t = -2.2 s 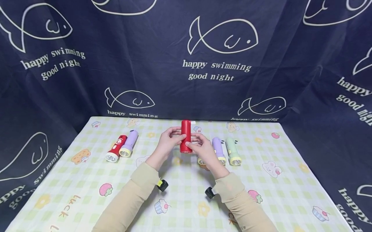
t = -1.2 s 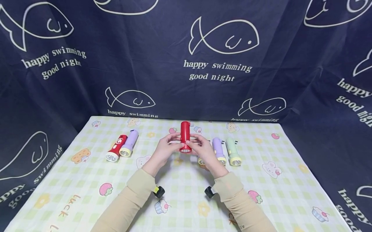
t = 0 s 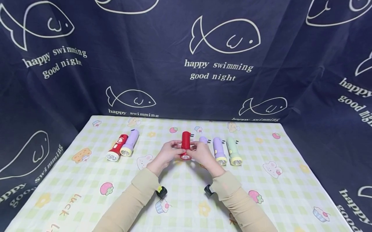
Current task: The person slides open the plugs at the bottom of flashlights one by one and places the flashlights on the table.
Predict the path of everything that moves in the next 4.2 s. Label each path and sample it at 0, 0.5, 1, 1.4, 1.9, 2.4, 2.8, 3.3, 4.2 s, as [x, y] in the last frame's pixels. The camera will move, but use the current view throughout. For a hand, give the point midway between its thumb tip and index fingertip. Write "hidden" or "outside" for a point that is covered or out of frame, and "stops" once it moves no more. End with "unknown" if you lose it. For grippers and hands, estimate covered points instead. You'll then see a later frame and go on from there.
left hand: [187, 147] [188, 149] [189, 149] [189, 149] [184, 147] [170, 138] [155, 134] [140, 135] [135, 138]
right hand: [191, 148] [192, 150] [191, 151] [192, 149] [189, 143] [177, 138] [167, 136] [157, 139] [147, 145]

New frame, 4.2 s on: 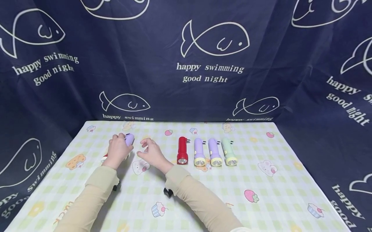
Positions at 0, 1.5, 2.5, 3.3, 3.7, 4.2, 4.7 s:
purple flashlight with yellow rim: [127, 144] [133, 147] [139, 146] [149, 147] [150, 147] [155, 146] [159, 145]
left hand: [130, 142] [135, 145] [142, 143] [151, 144] [153, 144] [157, 141] [161, 141]
right hand: [142, 148] [138, 151] [145, 147] [154, 140] [156, 140] [162, 138] [166, 137]

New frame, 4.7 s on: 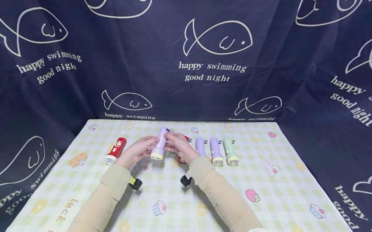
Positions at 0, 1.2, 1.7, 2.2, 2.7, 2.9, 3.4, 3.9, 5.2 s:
purple flashlight with yellow rim: [160, 144] [167, 144] [170, 145] [172, 144] [174, 147] [174, 148] [176, 149] [177, 149] [176, 146]
left hand: [162, 140] [169, 140] [172, 141] [174, 141] [175, 141] [176, 142] [177, 142] [178, 143] [175, 135]
right hand: [167, 136] [173, 135] [175, 135] [178, 135] [179, 137] stops

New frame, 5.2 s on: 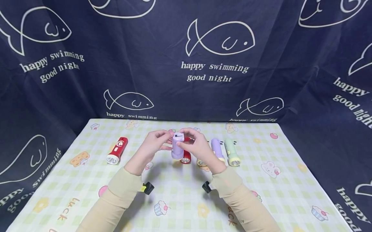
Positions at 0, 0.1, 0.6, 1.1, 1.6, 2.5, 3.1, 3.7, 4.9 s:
left hand: [177, 135] [177, 135] [178, 138] [179, 139] [180, 141] [181, 141] [182, 137] [184, 140] [180, 141]
right hand: [181, 138] [181, 139] [182, 142] [182, 142] [182, 143] [181, 144] [184, 139] [189, 133] [186, 134]

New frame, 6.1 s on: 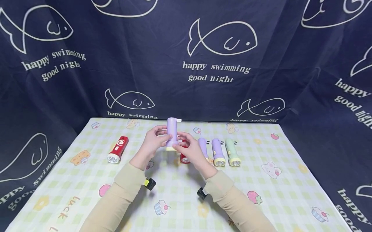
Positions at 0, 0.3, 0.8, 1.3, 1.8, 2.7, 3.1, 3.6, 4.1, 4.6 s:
purple flashlight with yellow rim: [172, 134] [171, 137] [170, 141] [169, 145] stops
left hand: [173, 132] [172, 134] [172, 138] [172, 142] [171, 144] [167, 144] [160, 141] [148, 140] [131, 137] [120, 138]
right hand: [178, 140] [177, 141] [176, 144] [175, 149] [173, 151] [173, 146] [165, 144] [152, 142] [141, 145] [134, 149]

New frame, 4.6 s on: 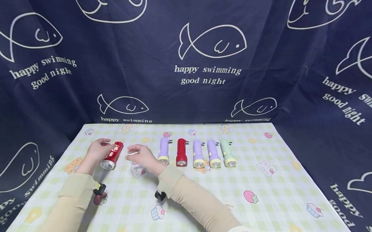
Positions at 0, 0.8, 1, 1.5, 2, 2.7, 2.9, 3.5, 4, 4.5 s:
red flashlight with white rim and logo: [113, 155] [113, 155] [113, 155] [114, 155] [120, 155] [133, 153] [134, 152] [136, 150] [139, 148] [143, 146]
left hand: [114, 144] [115, 149] [116, 151] [116, 151] [123, 150] [136, 148] [137, 147] [137, 141] [140, 138] [144, 135]
right hand: [128, 154] [128, 161] [128, 161] [128, 162] [132, 159] [135, 156] [137, 156] [139, 153] [143, 151] [149, 147]

